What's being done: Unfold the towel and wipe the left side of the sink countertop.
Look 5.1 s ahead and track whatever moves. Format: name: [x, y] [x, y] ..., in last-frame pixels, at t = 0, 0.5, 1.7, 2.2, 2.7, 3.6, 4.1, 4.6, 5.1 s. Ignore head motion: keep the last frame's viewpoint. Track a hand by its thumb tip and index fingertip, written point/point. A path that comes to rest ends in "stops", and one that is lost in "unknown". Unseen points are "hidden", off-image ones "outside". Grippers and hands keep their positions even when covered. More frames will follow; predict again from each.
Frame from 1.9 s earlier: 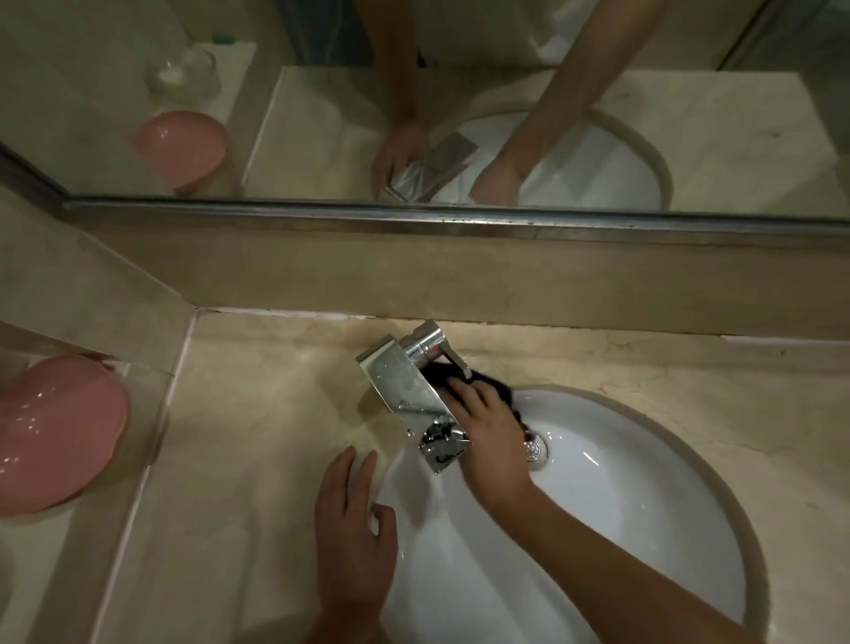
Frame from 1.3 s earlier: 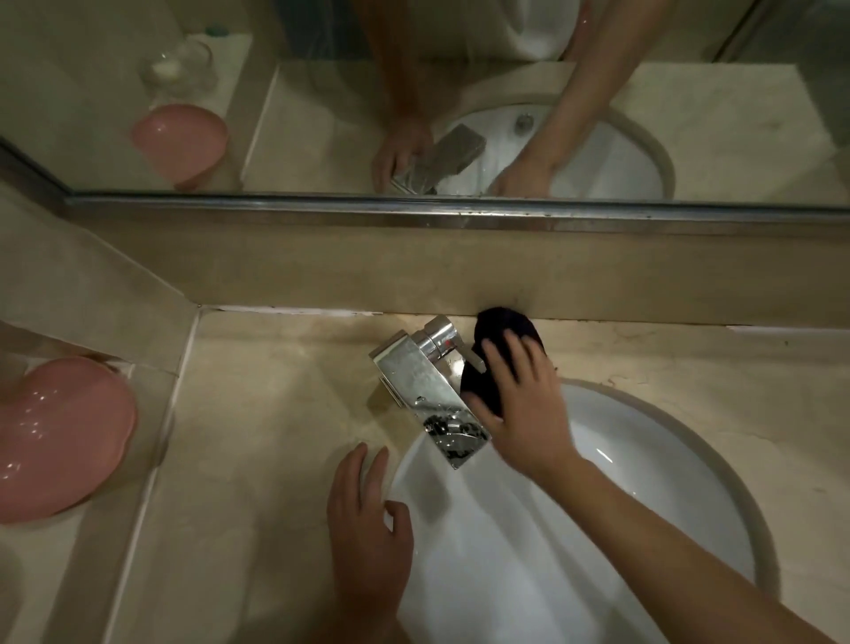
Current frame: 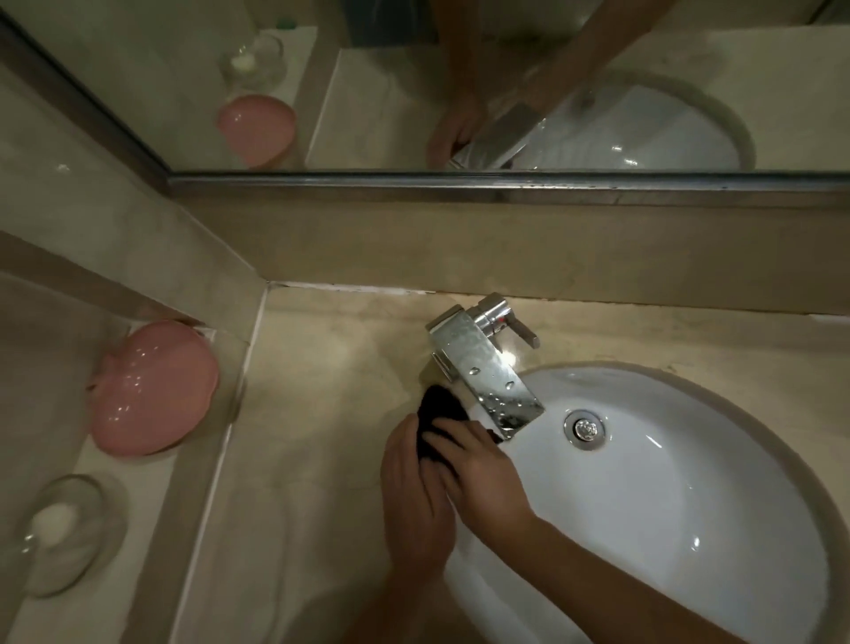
dark navy towel: [442, 420] [429, 443] [373, 410] [419, 345] [429, 338] [302, 388] [408, 437] [319, 542] [296, 634]
left hand: [422, 454]/[416, 417] [403, 455]/[407, 421] [389, 407]/[383, 369] [411, 351]/[424, 317] [408, 344]/[434, 319] [300, 398]/[291, 359] [410, 452]/[405, 405] [326, 564]/[309, 517] outside/[276, 611]
right hand: [437, 454]/[426, 432] [456, 451]/[426, 414] [443, 555]/[439, 546] [442, 537]/[442, 540] [438, 521]/[439, 540] [442, 561]/[445, 548] [442, 565]/[442, 545] [451, 567]/[446, 534] outside

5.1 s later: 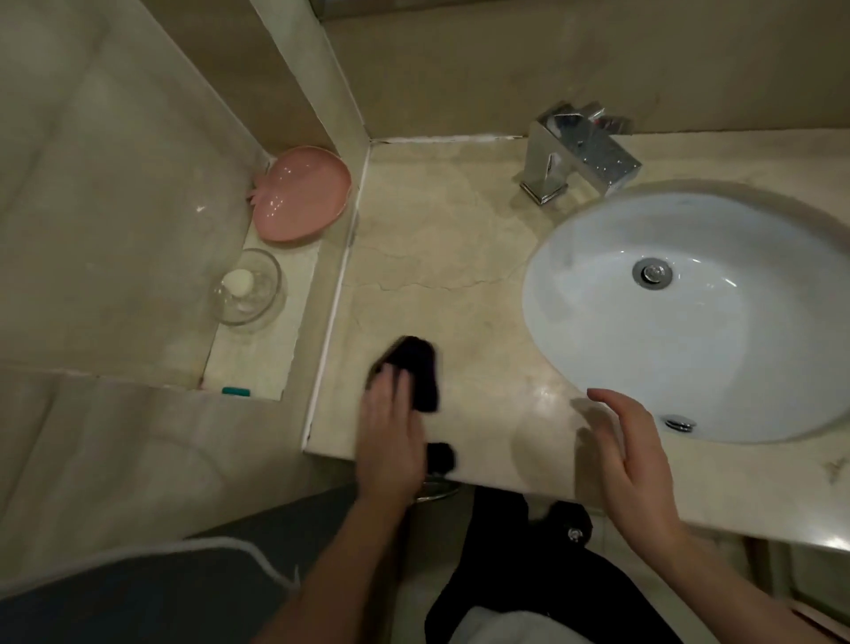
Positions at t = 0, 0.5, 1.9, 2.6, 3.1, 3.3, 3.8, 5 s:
dark navy towel: [414, 388] [593, 408] outside outside outside outside outside outside
left hand: [409, 409]/[396, 376] [596, 430]/[578, 387] [715, 467]/[743, 452] outside outside outside outside outside
right hand: [602, 424]/[588, 395] [643, 475]/[625, 448] outside outside outside outside outside outside

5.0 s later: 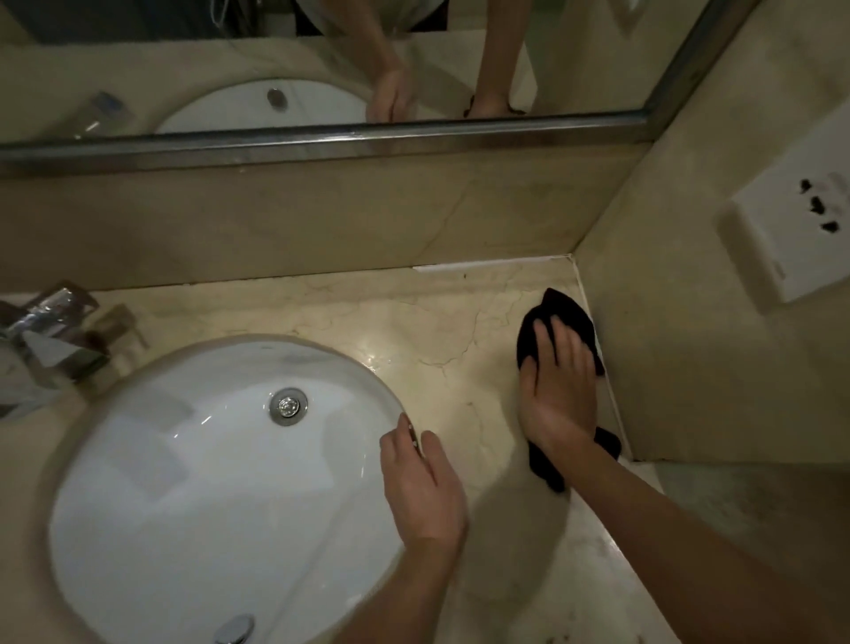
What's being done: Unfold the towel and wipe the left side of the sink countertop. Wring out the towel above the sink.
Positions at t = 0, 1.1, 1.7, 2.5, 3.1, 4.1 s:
dark navy towel: [560, 348] [334, 297] [93, 549] outside outside outside
left hand: [416, 432]/[402, 413] [224, 451]/[247, 429] [36, 521]/[22, 469] outside outside outside
right hand: [532, 359]/[539, 324] [312, 317]/[314, 292] [84, 507]/[63, 507] outside outside [23, 388]/outside

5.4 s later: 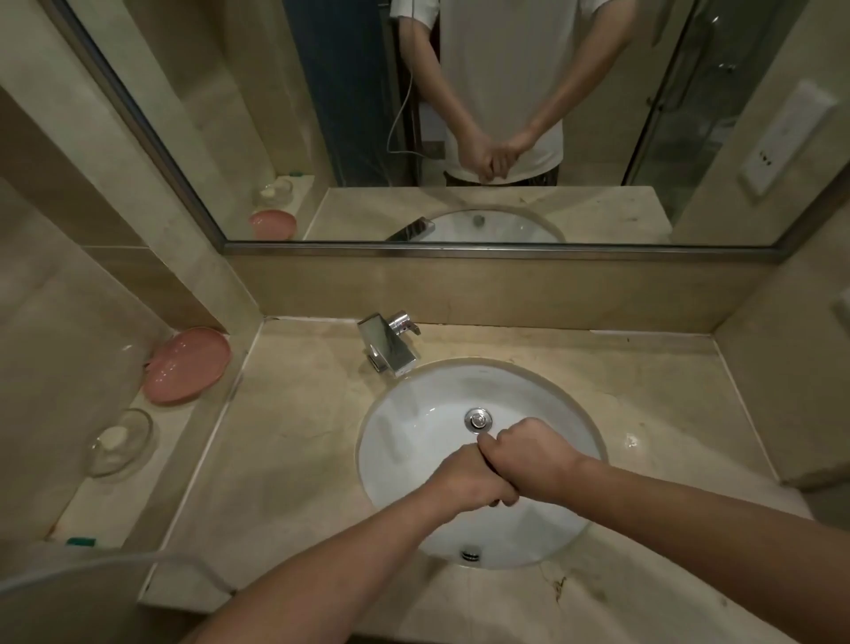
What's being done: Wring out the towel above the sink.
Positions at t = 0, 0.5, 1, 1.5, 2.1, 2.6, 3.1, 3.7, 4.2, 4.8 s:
dark navy towel: [497, 481] [480, 448] [474, 491] [480, 433] [498, 389] [488, 407] [480, 395] [481, 376] [500, 436] [493, 401]
left hand: [511, 500]/[505, 491] [511, 476]/[510, 474] [496, 509]/[485, 493] [484, 442]/[477, 439] [529, 422]/[522, 417] [517, 443]/[500, 431] [472, 405]/[465, 405] [481, 403]/[480, 388] [524, 499]/[515, 481] [491, 425]/[489, 418]
right hand: [524, 483]/[512, 463] [502, 465]/[472, 420] [522, 466]/[501, 454] [494, 424]/[492, 431] [480, 374]/[477, 337] [537, 386]/[523, 380] [495, 394]/[489, 393] [496, 390]/[490, 366] [477, 400]/[461, 383] [542, 410]/[510, 398]

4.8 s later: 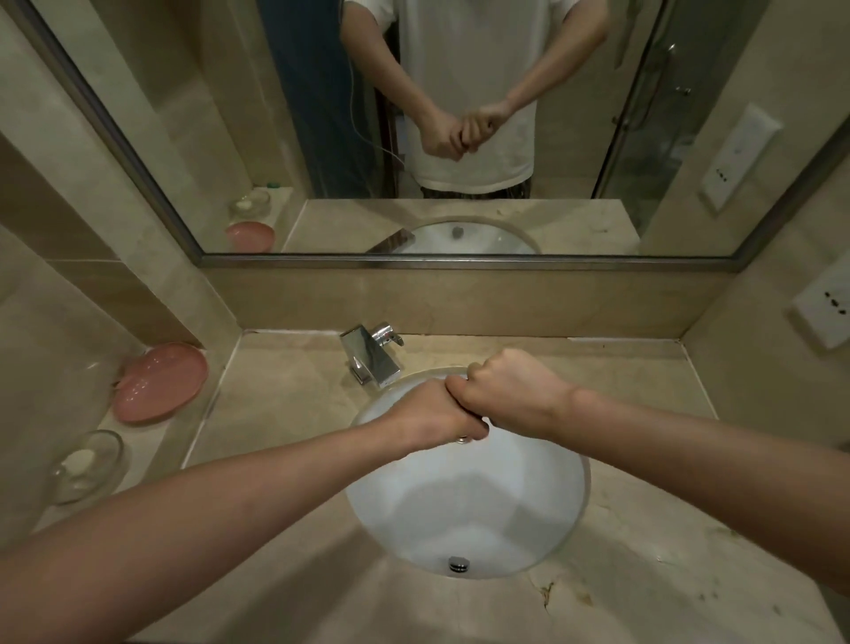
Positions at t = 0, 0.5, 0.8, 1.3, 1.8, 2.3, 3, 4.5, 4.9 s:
dark navy towel: [479, 410] [475, 395] [475, 395] [456, 398] [463, 464] [471, 471] [426, 468] [482, 423] [436, 449]
left hand: [478, 434]/[475, 428] [473, 406]/[467, 406] [467, 400]/[459, 402] [473, 432]/[471, 405] [471, 442]/[464, 439] [449, 418]/[473, 433] [416, 445]/[417, 430] [442, 439]/[463, 455] [409, 419]/[408, 416]
right hand: [526, 417]/[496, 407] [490, 393]/[479, 389] [493, 395]/[480, 394] [468, 407]/[466, 385] [473, 467]/[470, 447] [485, 434]/[467, 441] [457, 428]/[433, 434] [485, 402]/[480, 329] [481, 452]/[478, 430]

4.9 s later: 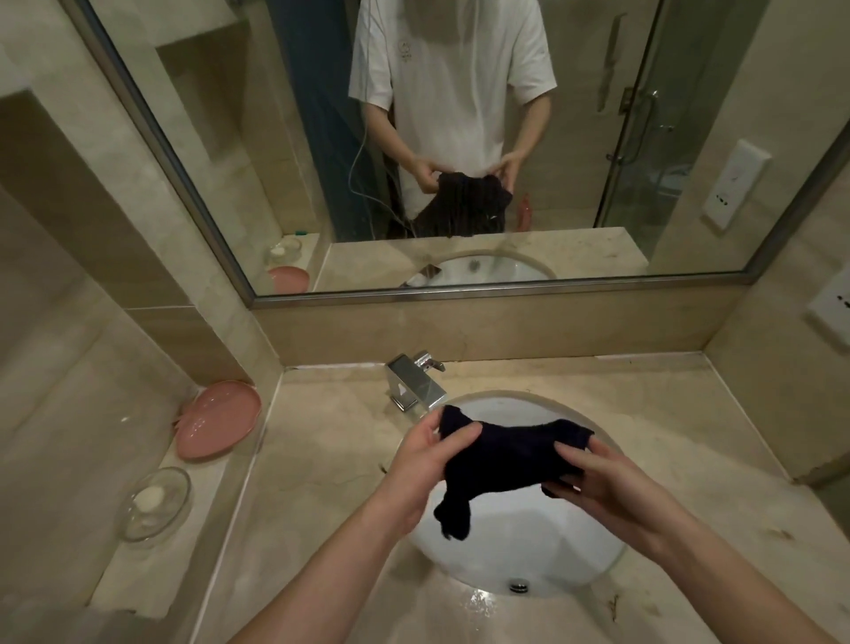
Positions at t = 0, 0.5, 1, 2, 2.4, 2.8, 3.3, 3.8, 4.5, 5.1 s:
dark navy towel: [507, 457] [481, 455] [506, 417] [504, 488] [506, 464] [476, 486] [501, 479] [501, 477] [506, 486] [469, 465]
left hand: [483, 429]/[477, 427] [419, 400]/[434, 412] [389, 370]/[394, 371] [535, 450]/[541, 464] [477, 417]/[504, 415] [460, 427]/[492, 427] [440, 446]/[454, 454] [445, 456]/[442, 456] [519, 508]/[522, 487] [472, 451]/[479, 434]
right hand: [551, 456]/[541, 438] [596, 404]/[577, 399] [593, 396]/[591, 402] [511, 383]/[511, 376] [577, 444]/[505, 477] [531, 471]/[482, 472] [550, 459]/[538, 454] [561, 479]/[563, 457] [510, 449]/[501, 442] [515, 455]/[480, 467]

